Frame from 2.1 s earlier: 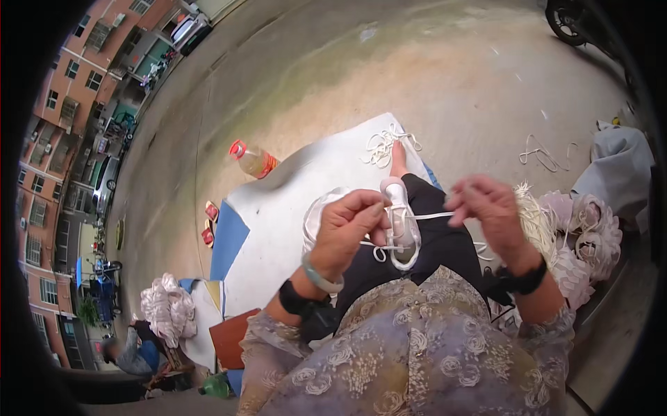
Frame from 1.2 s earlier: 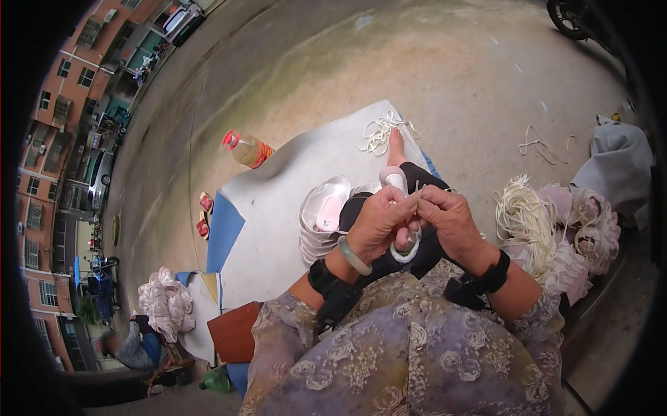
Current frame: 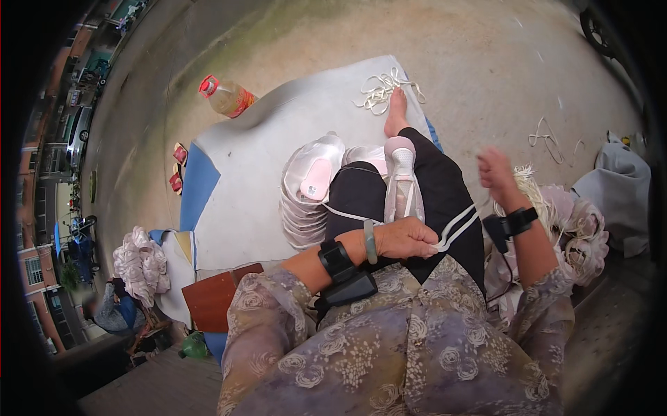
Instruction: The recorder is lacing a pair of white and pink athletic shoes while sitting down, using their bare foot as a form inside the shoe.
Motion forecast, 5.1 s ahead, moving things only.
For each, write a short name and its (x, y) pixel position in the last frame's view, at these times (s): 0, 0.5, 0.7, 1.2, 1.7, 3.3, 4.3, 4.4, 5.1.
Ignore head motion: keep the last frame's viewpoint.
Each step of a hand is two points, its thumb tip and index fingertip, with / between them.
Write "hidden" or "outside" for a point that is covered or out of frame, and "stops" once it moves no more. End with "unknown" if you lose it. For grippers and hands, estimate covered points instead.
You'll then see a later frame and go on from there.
white shoelace: (454, 227) (435, 234) (442, 242) (438, 243) (414, 209) (430, 220) (437, 214) (438, 214) (416, 215)
left hand: (434, 253)/(419, 255) (435, 256)/(417, 253) (435, 254)/(418, 252) (433, 254)/(428, 253) (435, 255)/(428, 253) (436, 261)/(422, 261) (440, 257)/(435, 267) (442, 261)/(437, 272) (451, 289)/(437, 294)
right hand: (479, 152)/(483, 160) (402, 183)/(403, 183) (398, 186)/(400, 186) (399, 179)/(401, 178) (405, 165)/(402, 161) (418, 179)/(417, 174) (402, 167)/(413, 162) (402, 168)/(412, 161) (423, 204)/(423, 208)

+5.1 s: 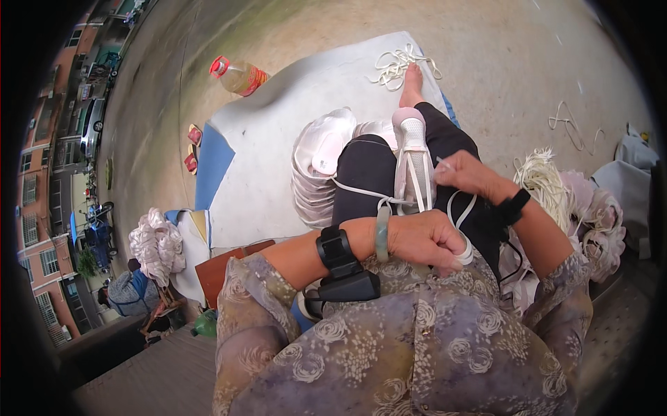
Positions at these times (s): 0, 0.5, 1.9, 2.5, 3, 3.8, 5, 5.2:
white shoelace: (427, 187) (425, 179) (424, 180) (424, 172) (420, 168) (418, 165) (420, 174) (422, 175)
left hand: (461, 269)/(446, 274) (469, 255)/(461, 265) (405, 281)/(408, 280) (401, 226)/(403, 225) (402, 189)/(392, 178) (402, 184)/(403, 164) (404, 173)/(399, 158) (402, 174)/(396, 160)
right hand: (436, 178)/(437, 183) (433, 187)/(418, 172) (505, 195)/(510, 207) (475, 186)/(479, 170) (433, 179)/(439, 172) (434, 169)/(434, 170) (437, 179)/(439, 188) (443, 186)/(446, 195)

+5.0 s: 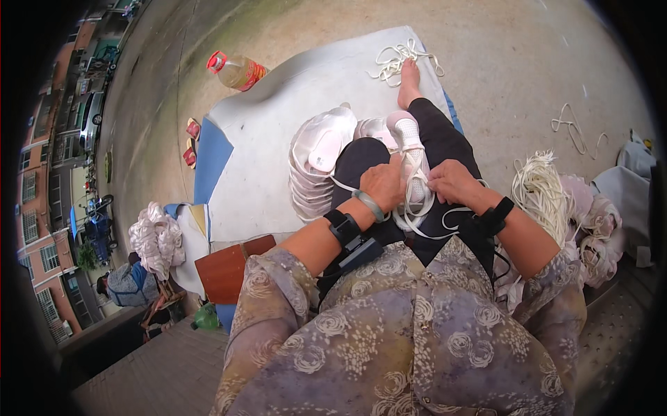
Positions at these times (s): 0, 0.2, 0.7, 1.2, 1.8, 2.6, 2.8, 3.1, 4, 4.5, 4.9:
white shoelace: (417, 178) (419, 178) (419, 166) (409, 160) (402, 159) (410, 158) (406, 157) (404, 155) (426, 158) (429, 155) (415, 157)
left hand: (401, 177)/(396, 161) (399, 177)/(393, 163) (408, 169)/(400, 170) (389, 172)/(388, 173) (271, 203)/(276, 200) (374, 168)/(378, 164) (336, 182)/(339, 180) (244, 198)/(245, 195) (162, 196)/(161, 193) (170, 194)/(169, 194) (299, 199)/(297, 208)
right hand: (434, 184)/(436, 193) (440, 190)/(443, 200) (440, 171)/(438, 172) (448, 172)/(448, 177) (477, 177)/(473, 162) (439, 179)/(435, 168) (475, 181)/(475, 177) (556, 179)/(556, 174) (615, 166)/(617, 166) (633, 208)/(634, 206) (529, 181)/(532, 186)

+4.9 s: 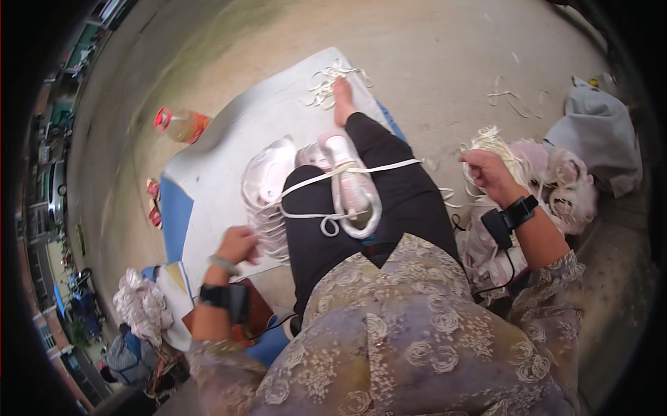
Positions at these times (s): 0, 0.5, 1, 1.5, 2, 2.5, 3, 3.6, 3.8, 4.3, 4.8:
white shoelace: (347, 170) (341, 171) (343, 167) (341, 168) (344, 169) (344, 167) (347, 165) (346, 168) (334, 173) (367, 184) (352, 164)
left hand: (254, 237)/(254, 246) (340, 192)/(339, 199) (325, 171)/(326, 177) (326, 176)/(329, 182) (327, 176)/(329, 181) (329, 171)/(330, 177) (339, 173)/(327, 170) (336, 183)/(330, 182) (334, 182)/(331, 180) (329, 184)/(326, 174) (351, 176)/(350, 175)
right hand: (465, 157)/(470, 161) (364, 176)/(365, 178) (361, 160)/(362, 163) (359, 164)/(361, 167) (360, 165)/(365, 167) (361, 164)/(365, 166) (363, 166)/(370, 167) (360, 172)/(359, 160) (344, 182)/(342, 175) (438, 199)/(444, 196) (365, 185)/(365, 166)

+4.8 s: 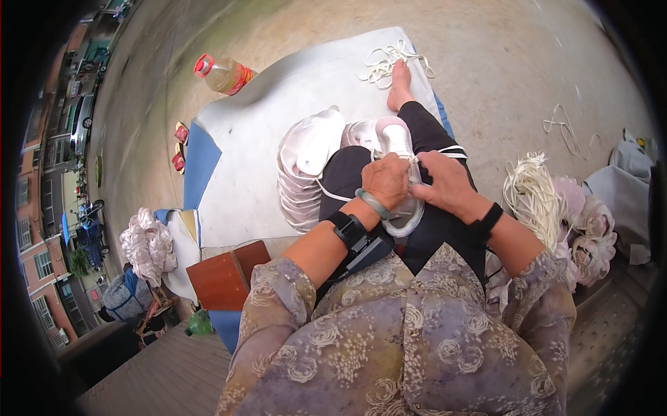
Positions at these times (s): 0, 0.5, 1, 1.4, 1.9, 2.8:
white shoelace: (411, 159) (416, 169) (360, 177) (377, 174) (402, 159) (400, 168)
left hand: (406, 171)/(405, 169) (411, 166)/(405, 166) (234, 231)/(233, 231) (308, 190)/(305, 186) (387, 176)/(383, 175) (362, 232)/(355, 242)
right hand: (419, 185)/(424, 166) (416, 180)/(418, 169) (422, 182)/(425, 156) (427, 160)/(420, 148) (431, 150)/(429, 149) (422, 161)/(428, 168)

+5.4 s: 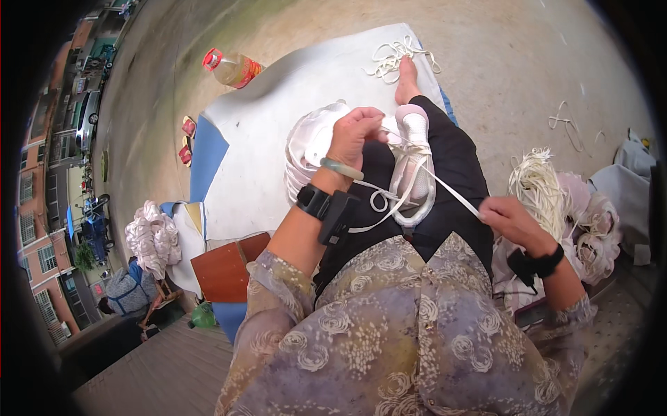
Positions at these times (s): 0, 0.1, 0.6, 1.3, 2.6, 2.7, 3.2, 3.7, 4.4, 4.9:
white shoelace: (422, 164) (426, 174) (431, 172) (420, 163) (403, 171) (401, 170) (405, 169) (408, 168) (415, 163) (415, 166)
left hand: (378, 118)/(382, 116) (396, 126)/(399, 126) (400, 153)/(397, 149) (400, 182)/(390, 182) (381, 186)/(373, 186) (380, 184)/(372, 185) (380, 179)/(374, 182) (378, 176)/(372, 175) (399, 171)/(392, 176) (403, 175)/(395, 181)
right hand: (478, 217)/(483, 222) (494, 249)/(500, 257) (522, 255)/(524, 251) (527, 345)/(539, 325) (514, 335)/(528, 325) (516, 334)/(530, 324) (505, 320)/(517, 315) (504, 251)/(510, 239) (432, 179)/(440, 174) (425, 177)/(436, 180)

